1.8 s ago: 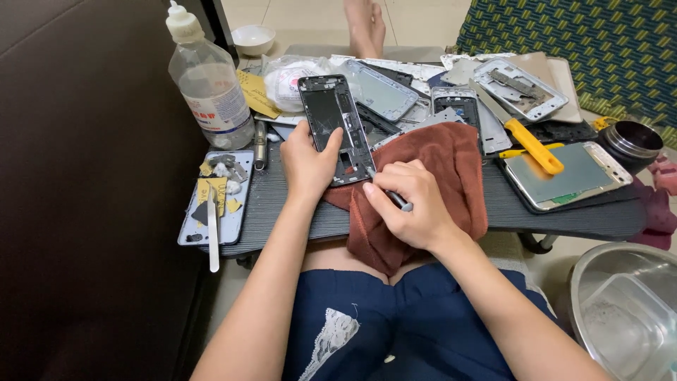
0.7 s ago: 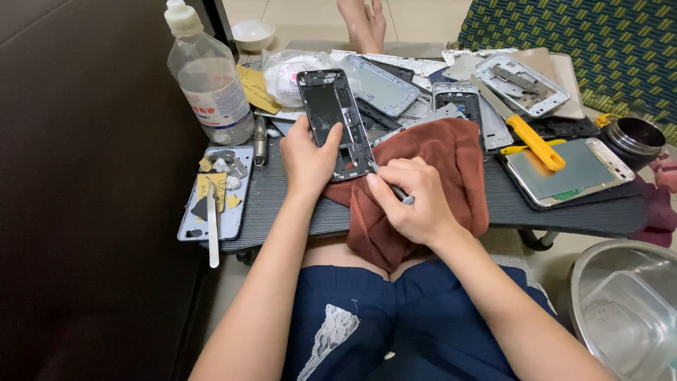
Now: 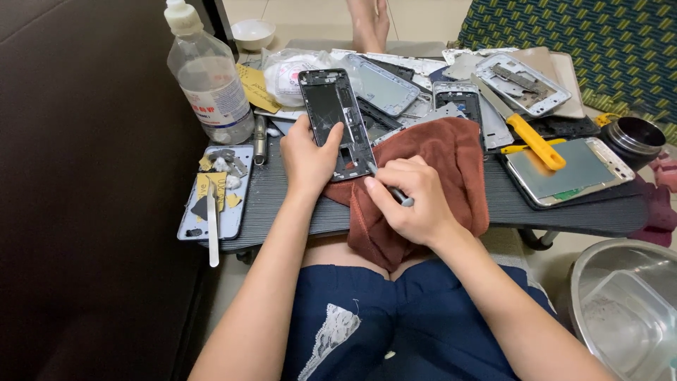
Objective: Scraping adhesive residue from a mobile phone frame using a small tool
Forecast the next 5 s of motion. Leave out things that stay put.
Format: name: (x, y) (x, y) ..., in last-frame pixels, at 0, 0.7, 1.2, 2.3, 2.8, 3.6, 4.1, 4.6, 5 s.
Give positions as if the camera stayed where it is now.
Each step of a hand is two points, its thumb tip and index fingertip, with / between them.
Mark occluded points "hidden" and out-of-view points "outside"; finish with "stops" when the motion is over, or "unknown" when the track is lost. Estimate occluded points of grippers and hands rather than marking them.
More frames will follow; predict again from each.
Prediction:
small gray scraping tool: (389, 184) (391, 182) (389, 179) (398, 179) (397, 144) (379, 168) stops
right hand: (365, 178)/(384, 204) (369, 173)/(391, 205) (366, 173)/(387, 201) (373, 175)/(382, 196) (389, 164)/(378, 162) (380, 177)/(364, 156) stops

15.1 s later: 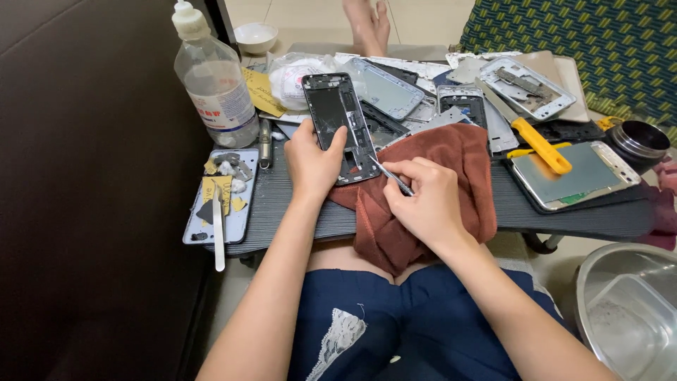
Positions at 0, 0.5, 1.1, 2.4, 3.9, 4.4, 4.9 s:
small gray scraping tool: (391, 176) (402, 167) (401, 169) (414, 147) (403, 190) stops
right hand: (393, 183)/(379, 167) (405, 177)/(400, 161) (397, 167)/(392, 166) (384, 191)/(398, 136) (390, 173)/(420, 220) stops

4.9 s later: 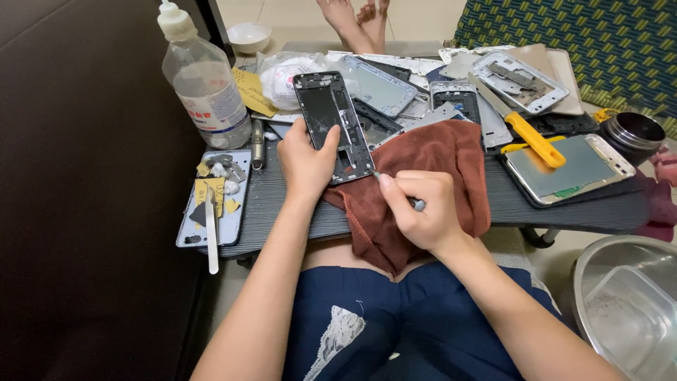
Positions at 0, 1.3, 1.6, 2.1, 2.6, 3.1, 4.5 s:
small gray scraping tool: (398, 189) (406, 188) (408, 189) (401, 191) (386, 194) (390, 190) (381, 184)
right hand: (382, 173)/(416, 217) (395, 171)/(429, 214) (401, 165)/(433, 215) (387, 170)/(421, 219) (370, 185)/(404, 221) (374, 183)/(406, 221) (365, 184)/(392, 212)

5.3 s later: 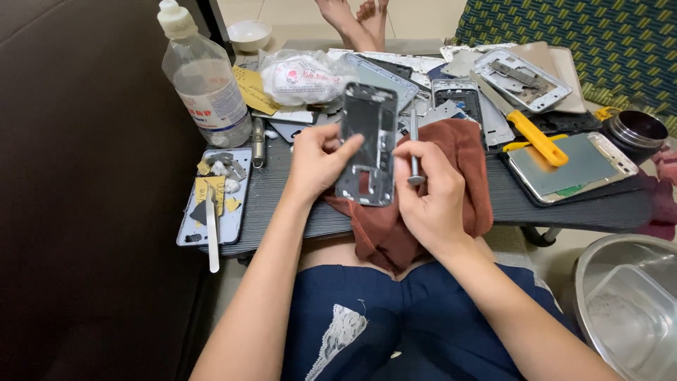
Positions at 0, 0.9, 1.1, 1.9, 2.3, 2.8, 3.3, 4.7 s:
black phone frame: (366, 144) (367, 158) (367, 158) (366, 158) (368, 158) (367, 161) (385, 157) (377, 159)
small gray scraping tool: (415, 148) (383, 135) (388, 136) (391, 141) (400, 134) (406, 128) (430, 128) (413, 181)
left hand: (365, 141)/(347, 161) (358, 153)/(340, 169) (358, 152)/(341, 167) (358, 153)/(337, 168) (357, 152)/(339, 167) (364, 159)/(353, 171) (302, 181)/(297, 178) (353, 205)/(359, 178)
right hand: (401, 156)/(393, 154) (380, 133)/(368, 126) (385, 133)/(376, 124) (389, 137)/(378, 133) (398, 131)/(392, 125) (398, 122)/(391, 122) (422, 120)/(417, 122) (379, 153)/(402, 175)

